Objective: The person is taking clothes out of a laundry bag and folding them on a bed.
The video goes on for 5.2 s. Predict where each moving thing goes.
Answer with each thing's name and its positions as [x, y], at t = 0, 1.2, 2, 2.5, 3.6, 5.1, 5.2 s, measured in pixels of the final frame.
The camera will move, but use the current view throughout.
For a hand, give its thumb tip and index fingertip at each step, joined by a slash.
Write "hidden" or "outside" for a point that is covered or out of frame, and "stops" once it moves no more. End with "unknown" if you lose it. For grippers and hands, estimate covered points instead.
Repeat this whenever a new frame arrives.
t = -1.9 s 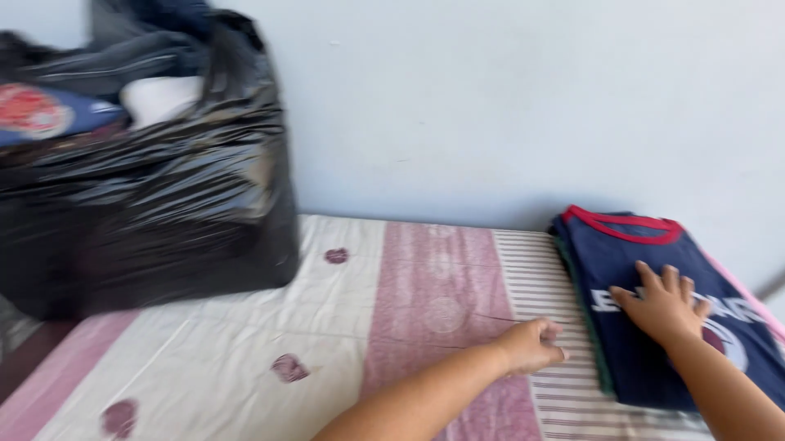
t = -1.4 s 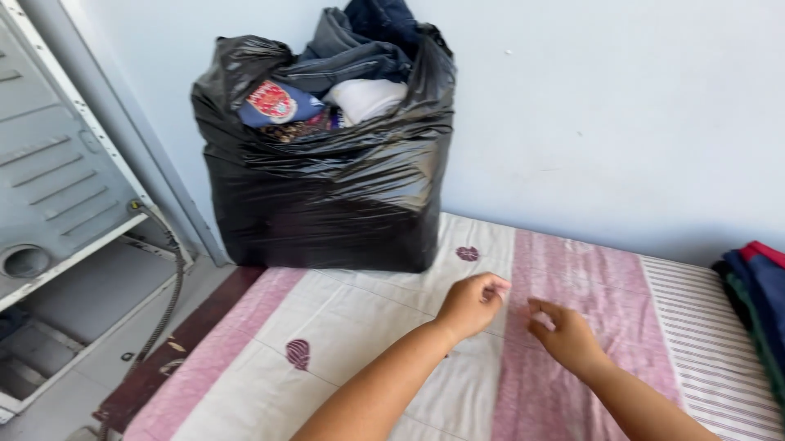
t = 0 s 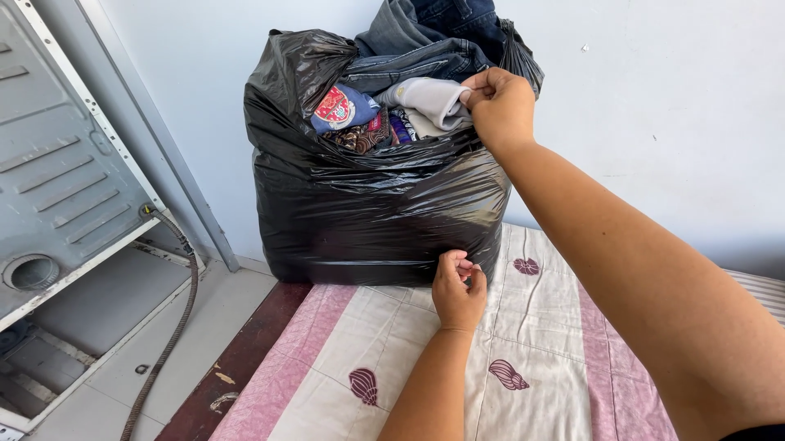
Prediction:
dark navy jeans: [456, 18] [456, 18] [456, 18] [456, 18] [456, 18] [460, 35] [464, 38]
white buttoned shirt: [432, 103] [432, 102] [434, 103] [437, 99] [459, 106] [456, 130] [456, 130]
left hand: [474, 271]/[465, 256] [470, 261]/[469, 252] [442, 197]/[419, 151] [450, 190]/[427, 148] [452, 183]/[425, 152] [454, 191]/[429, 154] [450, 192]/[422, 148]
right hand: [466, 93]/[461, 92] [430, 108]/[453, 118] [437, 124]/[460, 107] [430, 122]/[450, 116] [463, 130]/[468, 142] [470, 99]/[481, 98] [472, 111]/[486, 110]

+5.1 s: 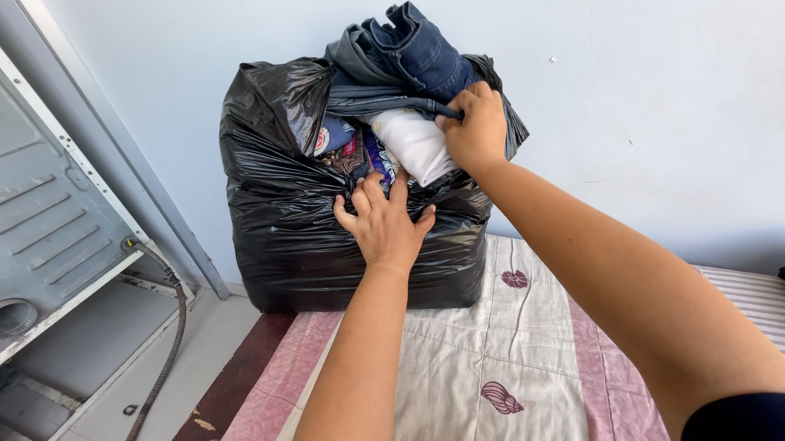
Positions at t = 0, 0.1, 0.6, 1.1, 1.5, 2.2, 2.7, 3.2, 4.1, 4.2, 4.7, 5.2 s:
faded blue jeans: [374, 80] [368, 79] [370, 86] [364, 83] [367, 83] [378, 96] [380, 91] [367, 104] [384, 112] [398, 111] [463, 201] [510, 321]
dark navy jeans: [427, 55] [430, 58] [442, 65] [433, 62] [432, 60] [485, 63] [480, 64] [461, 73] [489, 78] [505, 76] [582, 158] [609, 193]
left hand: [431, 209]/[402, 175] [427, 210]/[394, 170] [428, 210]/[412, 161] [432, 210]/[411, 161] [433, 209]/[411, 160] [432, 211]/[414, 162] [459, 185]/[419, 136] [457, 191]/[417, 150] [463, 189]/[429, 154] [466, 184]/[427, 155] [436, 177]/[422, 139] [413, 174]/[427, 151]
right hand: [440, 117]/[451, 116] [442, 130]/[456, 128] [444, 149]/[459, 147] [401, 120]/[406, 101] [417, 128]/[412, 102] [468, 133]/[476, 135] [461, 141]/[468, 133] [387, 147]/[393, 93] [441, 142]/[451, 140] [460, 145]/[469, 142] [529, 250]/[540, 251] [593, 254]/[594, 250]

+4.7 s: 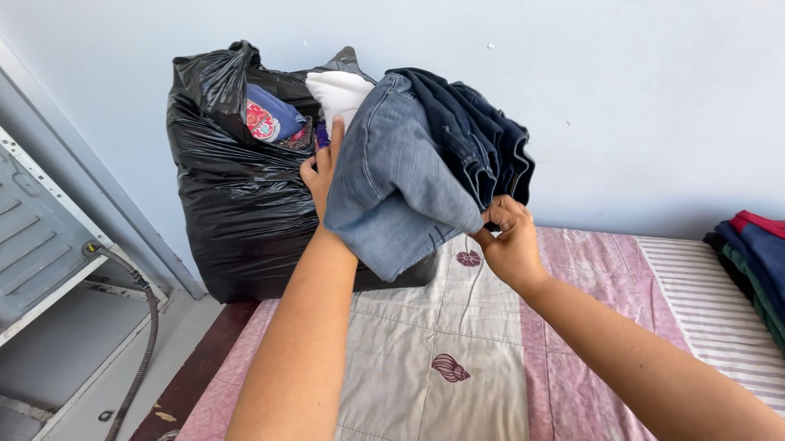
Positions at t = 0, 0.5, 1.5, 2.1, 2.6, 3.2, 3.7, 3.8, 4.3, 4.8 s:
faded blue jeans: [392, 184] [439, 292] [439, 292] [439, 292] [491, 297] [547, 351] [605, 362] [601, 362] [600, 360] [602, 367]
dark navy jeans: [478, 137] [494, 168] [494, 168] [495, 179] [507, 207] [507, 207] [505, 214] [504, 216] [534, 231] [547, 199]
left hand: [375, 163]/[357, 126] [354, 160]/[366, 137] [390, 187]/[365, 134] [390, 184]/[364, 131] [386, 181]/[361, 128] [416, 183]/[407, 149] [480, 234]/[439, 228] [480, 230]/[437, 227] [504, 247]/[492, 247] [485, 222]/[471, 194]
right hand: [467, 228]/[475, 228] [521, 228]/[522, 224] [490, 196]/[518, 175] [519, 178]/[522, 169] [545, 256]/[538, 258] [589, 328]/[581, 305] [650, 345]/[641, 334] [652, 346]/[637, 329] [653, 344]/[635, 329] [647, 345]/[634, 334]

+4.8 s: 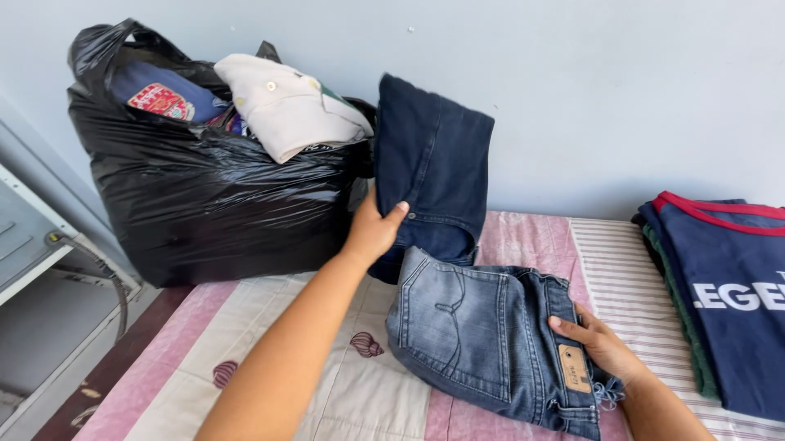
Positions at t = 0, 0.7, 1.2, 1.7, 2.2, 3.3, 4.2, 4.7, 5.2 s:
faded blue jeans: [493, 337] [490, 351] [486, 379] [484, 403] [480, 378] [470, 374] [405, 371] [367, 376] [382, 389]
dark navy jeans: [429, 178] [203, 369] [137, 389] stops
left hand: [403, 203]/[393, 176] [189, 336]/[188, 321] [380, 334]/[372, 310] [428, 383]/[416, 337] [430, 327]/[398, 286] [473, 373]/[480, 339] [293, 266]/[291, 263] [245, 327]/[251, 297] [248, 331]/[254, 300]
right hand: [551, 318]/[546, 309] [555, 324]/[554, 315] [599, 357]/[587, 332] [563, 348]/[554, 299] [590, 315]/[577, 307] [503, 406]/[469, 364] [555, 326]/[570, 316] [538, 368]/[533, 332] [568, 381]/[557, 335]

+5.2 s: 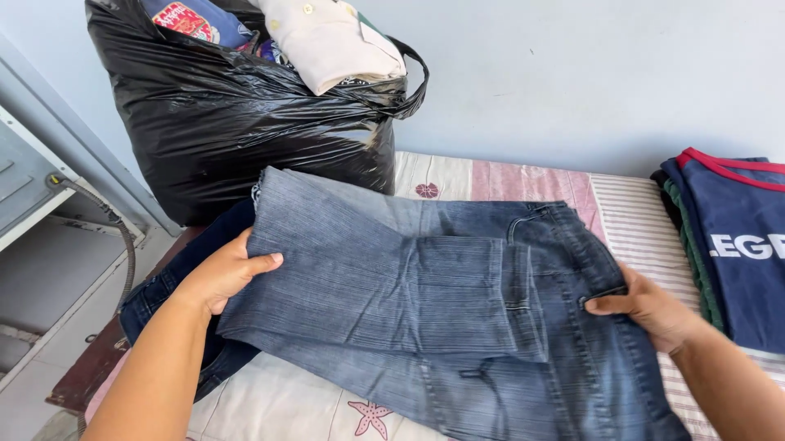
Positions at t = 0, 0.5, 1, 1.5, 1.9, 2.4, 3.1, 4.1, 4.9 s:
faded blue jeans: [435, 300] [445, 313] [458, 301] [446, 311] [446, 311] [446, 311] [414, 298] [425, 288] [449, 322]
left hand: [282, 259]/[284, 232] [290, 250]/[289, 252] [289, 263]/[290, 246] [315, 266]/[300, 223] [412, 307]/[391, 263] [423, 308]/[392, 262] [515, 247]/[503, 243] [508, 237]/[500, 224] [507, 239]/[498, 227]
right hand: [585, 312]/[575, 273] [583, 262]/[575, 266] [596, 254]/[597, 232] [569, 250]/[589, 220] [429, 306]/[432, 271] [520, 245]/[527, 240] [548, 213]/[514, 224] [512, 224]/[518, 210] [517, 245]/[519, 218]

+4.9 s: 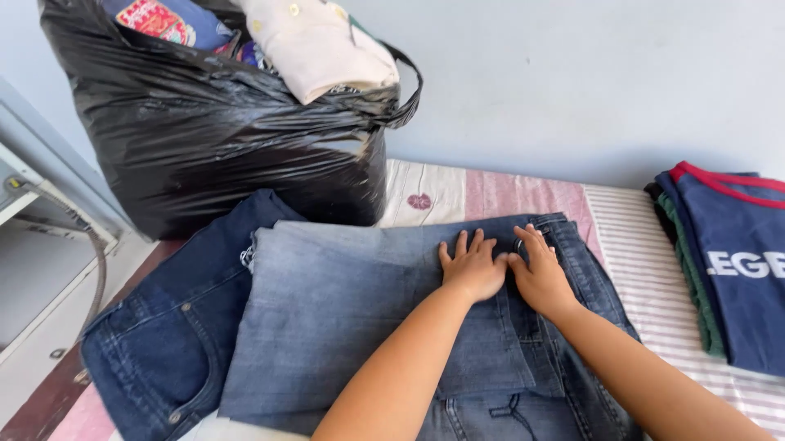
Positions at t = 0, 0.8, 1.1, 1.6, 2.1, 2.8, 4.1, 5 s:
faded blue jeans: [417, 316] [417, 316] [417, 316] [417, 316] [417, 316] [452, 371] [446, 350] [441, 349]
left hand: [502, 259]/[492, 245] [410, 298]/[397, 262] [346, 311]/[334, 271] [414, 405]/[419, 346] [405, 423]/[407, 365] [469, 371]/[481, 358] [473, 387]/[465, 382] [471, 401]/[493, 385]
right hand: [511, 263]/[512, 234] [468, 350]/[461, 308] [480, 361]/[472, 311] [463, 374]/[452, 334] [525, 402]/[507, 349] outside [639, 379]/[640, 351] [598, 348]/[602, 336]

